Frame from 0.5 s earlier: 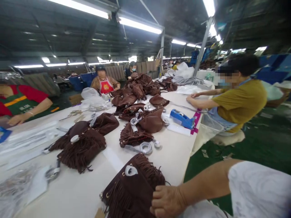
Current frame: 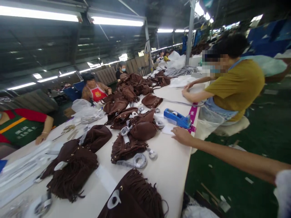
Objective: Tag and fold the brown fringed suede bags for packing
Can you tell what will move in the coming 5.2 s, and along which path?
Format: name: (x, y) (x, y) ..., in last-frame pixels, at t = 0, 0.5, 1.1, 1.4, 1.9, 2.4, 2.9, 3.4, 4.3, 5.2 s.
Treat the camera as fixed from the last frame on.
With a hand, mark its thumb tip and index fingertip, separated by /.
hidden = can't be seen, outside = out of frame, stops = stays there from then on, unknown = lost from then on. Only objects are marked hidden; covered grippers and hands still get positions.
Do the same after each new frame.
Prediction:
brown fringed suede bag: hidden hidden (127, 217) outside outside outside outside outside outside outside
white foam sheet: (170, 130) (179, 135) outside outside outside outside outside outside outside outside
right hand: (173, 138)/(172, 136) (176, 132)/(180, 135) outside outside outside outside outside outside outside outside

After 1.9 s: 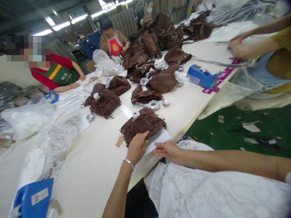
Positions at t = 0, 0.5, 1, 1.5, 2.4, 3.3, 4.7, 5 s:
white foam sheet: (157, 140) (160, 138) (160, 144) (158, 147) (161, 146) stops
left hand: (147, 140)/(149, 132) (148, 144)/(153, 134) (155, 148)/(153, 138) (151, 151)/(146, 145) (151, 151)/(149, 144) (137, 153)/(135, 148) (144, 154)/(144, 151) (141, 132)/(140, 126)
right hand: (155, 144)/(155, 146) (155, 144)/(155, 144) (159, 146)/(156, 145) (158, 147)/(151, 142) (150, 145)/(149, 145) (142, 140)/(137, 141) (145, 137)/(140, 137) (145, 137)/(140, 137)

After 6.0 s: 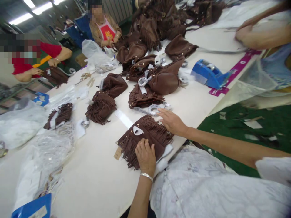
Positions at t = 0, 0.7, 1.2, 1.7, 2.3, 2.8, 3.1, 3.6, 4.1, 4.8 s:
white foam sheet: (166, 151) (166, 151) (163, 149) (165, 153) (165, 154) (166, 156) (165, 156) (165, 158) (165, 156) (161, 152)
left hand: (152, 146)/(148, 140) (163, 146)/(159, 144) (163, 143)/(161, 146) (163, 145)/(162, 146) (166, 152)/(163, 142) (166, 152)/(169, 140) (166, 152)/(169, 141) (166, 152)/(169, 142) (166, 151)/(164, 136) (163, 150)/(160, 142)
right hand: (161, 123)/(156, 117) (157, 124)/(153, 123) (170, 139)/(168, 137) (170, 141)/(170, 142) (169, 140)/(169, 141) (172, 132)/(168, 132) (151, 121)/(147, 116) (150, 121)/(151, 119) (151, 119)/(150, 115) (171, 140)/(169, 136)

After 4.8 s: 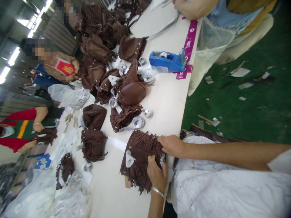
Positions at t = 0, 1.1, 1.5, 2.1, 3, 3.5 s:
brown fringed suede bag: (142, 159) (140, 157) (141, 159) (141, 163) (141, 163) (141, 172)
left hand: (160, 162)/(155, 155) (165, 162)/(156, 152) (163, 161)/(157, 151) (166, 163)/(155, 153) (162, 179)/(154, 168) (163, 180)/(152, 171)
right hand: (163, 147)/(160, 143) (161, 148)/(157, 147) (161, 149)/(157, 147) (167, 164)/(156, 160) (164, 161)/(156, 162) (135, 163)/(120, 164)

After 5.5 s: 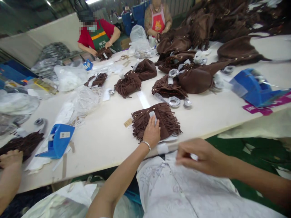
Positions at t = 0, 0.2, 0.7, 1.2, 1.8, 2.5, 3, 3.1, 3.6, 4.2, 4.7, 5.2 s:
long white tissue paper strip: (144, 101) (144, 101) (154, 152) (163, 152) (162, 154) (165, 154) (162, 152) (161, 151) (162, 141) (161, 141) (161, 144) (160, 141)
left hand: (160, 128)/(159, 120) (160, 128)/(159, 120) (160, 128)/(158, 120) (160, 128)/(158, 121) (159, 128)/(159, 121) (163, 148)/(160, 123) (163, 145)/(160, 123) (163, 143)/(160, 123) (158, 145)/(160, 122) (162, 145)/(159, 122) (159, 143)/(159, 121) (160, 141)/(160, 122)
right hand: (176, 156)/(177, 156) (168, 153)/(162, 153) (169, 154)/(163, 152) (168, 152)/(168, 152) (169, 149)/(168, 150) (174, 155)/(171, 155) unknown

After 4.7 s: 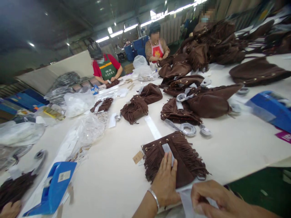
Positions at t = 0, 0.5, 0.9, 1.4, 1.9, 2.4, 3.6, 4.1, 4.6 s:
long white tissue paper strip: (187, 199) (183, 190) (176, 172) (176, 169) (177, 170) (178, 173) (155, 130) stops
left hand: (183, 194)/(177, 160) (183, 191)/(178, 161) (177, 174)/(175, 157) (177, 176)/(171, 159) (172, 172)/(172, 158) (174, 173)/(173, 159) (181, 173)/(174, 161) (179, 169)/(173, 160) (175, 171)/(173, 158)
right hand: (200, 209)/(201, 213) (184, 178)/(186, 182) (171, 153)/(172, 156) (172, 154)/(174, 157) (173, 154)/(173, 156) (173, 154)/(174, 156) (155, 126)/(152, 126) (153, 124)/(153, 124) (149, 122)/(152, 122)

